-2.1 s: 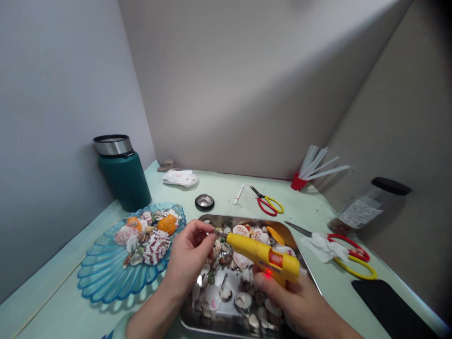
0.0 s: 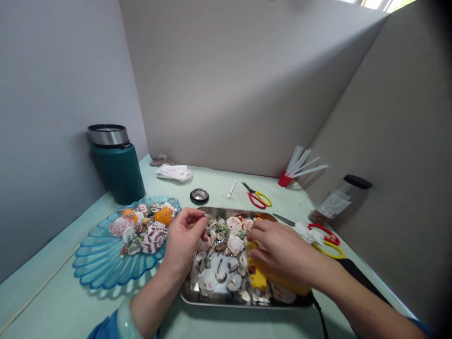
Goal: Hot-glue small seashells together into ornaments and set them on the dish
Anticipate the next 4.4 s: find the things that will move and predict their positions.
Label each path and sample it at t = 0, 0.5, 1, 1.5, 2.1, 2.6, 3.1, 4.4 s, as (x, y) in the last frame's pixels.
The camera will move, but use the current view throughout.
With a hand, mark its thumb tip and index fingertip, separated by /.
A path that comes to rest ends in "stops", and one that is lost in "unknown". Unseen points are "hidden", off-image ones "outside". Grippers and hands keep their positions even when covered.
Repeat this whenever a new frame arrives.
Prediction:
small metal hair clip: (208, 217) (208, 217) (208, 217) (209, 217) (215, 219) (219, 223) (221, 224) (224, 232)
white scallop shell with purple speckles: (235, 245) (235, 245) (235, 245) (233, 233) (231, 241) (229, 248) (226, 252) (226, 247)
left hand: (211, 216)/(205, 217) (211, 216)/(203, 216) (211, 216)/(204, 216) (212, 217)/(205, 217) (218, 221)/(211, 219) (222, 225)/(213, 221) (221, 224)/(216, 223) (226, 233)/(222, 234)
right hand: (253, 247)/(254, 243) (230, 227)/(228, 222) (236, 245)/(238, 237) (233, 230)/(234, 231) (237, 244)/(236, 241) (234, 253)/(231, 247) (227, 267)/(226, 264) (226, 251)/(224, 265)

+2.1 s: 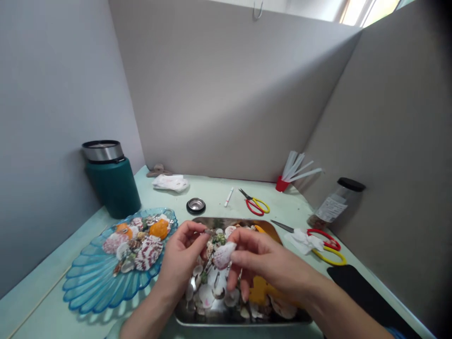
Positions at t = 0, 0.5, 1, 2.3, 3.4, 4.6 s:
small metal hair clip: (209, 232) (213, 235) (215, 236) (218, 245) stops
white scallop shell with purple speckles: (224, 255) (222, 262) (219, 267) (220, 261) stops
left hand: (212, 233)/(205, 232) (216, 237)/(207, 233) (215, 236)/(210, 235) (220, 246)/(216, 247) stops
right hand: (230, 258)/(229, 255) (227, 268)/(225, 261) (221, 284)/(220, 280) (220, 265)/(218, 280) (224, 264)/(221, 283) (220, 265)/(218, 280)

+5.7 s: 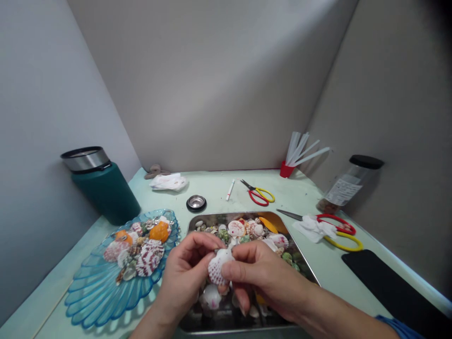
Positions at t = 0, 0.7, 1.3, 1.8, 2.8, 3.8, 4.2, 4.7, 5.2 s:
small metal hair clip: (217, 250) (228, 246) (219, 234) (222, 236) (221, 241) (224, 247) stops
white scallop shell with purple speckles: (220, 267) (228, 249) (220, 244) (223, 249) (220, 251) (225, 256) (226, 257) stops
left hand: (219, 250)/(215, 253) (226, 249)/(222, 241) (221, 246)/(230, 236) (217, 238)/(230, 247) (223, 245)/(230, 245) (224, 252)/(234, 242) stops
right hand: (221, 270)/(220, 285) (235, 255)/(230, 262) (230, 257)/(225, 252) (235, 247)/(236, 249) (233, 250)/(235, 260) (233, 252)/(237, 261) (233, 251)/(236, 258) stops

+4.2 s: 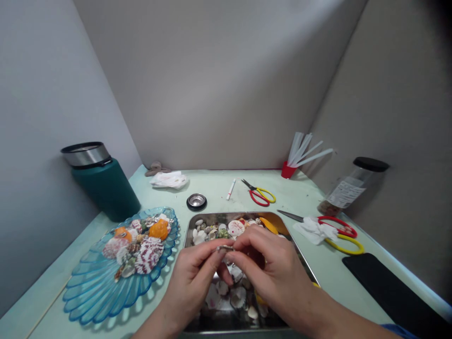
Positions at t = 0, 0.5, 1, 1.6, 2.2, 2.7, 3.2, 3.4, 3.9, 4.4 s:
small metal hair clip: (225, 247) (224, 246) (224, 246) (224, 248) (223, 247) (220, 239) (219, 238) (222, 240) (218, 240) (218, 238)
white scallop shell with purple speckles: (226, 257) (226, 258) (226, 260) (226, 260) (226, 260) (221, 252) stops
left hand: (226, 251)/(236, 241) (226, 248)/(236, 241) (228, 251)/(237, 243) (225, 251)/(234, 242) (227, 250)/(236, 247) (224, 242)/(230, 240) (223, 241)/(230, 246) (229, 248)/(231, 243) (222, 241)/(226, 238) (225, 241)/(229, 245)
right hand: (233, 251)/(237, 259) (234, 248)/(236, 254) (235, 249)/(237, 256) (232, 249)/(237, 253) (232, 250)/(235, 252) (240, 239)/(242, 244) (241, 240)/(244, 248) (243, 240)/(247, 249) (253, 229)/(256, 237) (254, 232)/(259, 239)

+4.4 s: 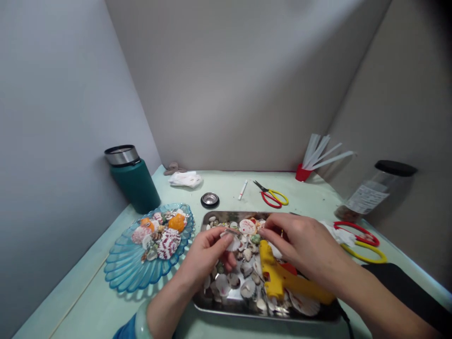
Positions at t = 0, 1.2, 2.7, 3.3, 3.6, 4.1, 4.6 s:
small metal hair clip: (230, 232) (236, 241) (244, 241) (244, 249) stops
white scallop shell with purple speckles: (231, 242) (237, 250) (238, 242) (240, 249) stops
left hand: (237, 235)/(241, 239) (240, 244)/(247, 240) (244, 261)/(240, 228) (247, 267)/(247, 238) (247, 264)/(247, 237) (249, 269)/(250, 241) (249, 269)/(252, 242)
right hand: (265, 229)/(269, 236) (246, 246)/(251, 258) (247, 241)/(251, 255) (241, 246)/(252, 262) (241, 245)/(252, 261) (244, 249)/(254, 262) (243, 250)/(253, 262)

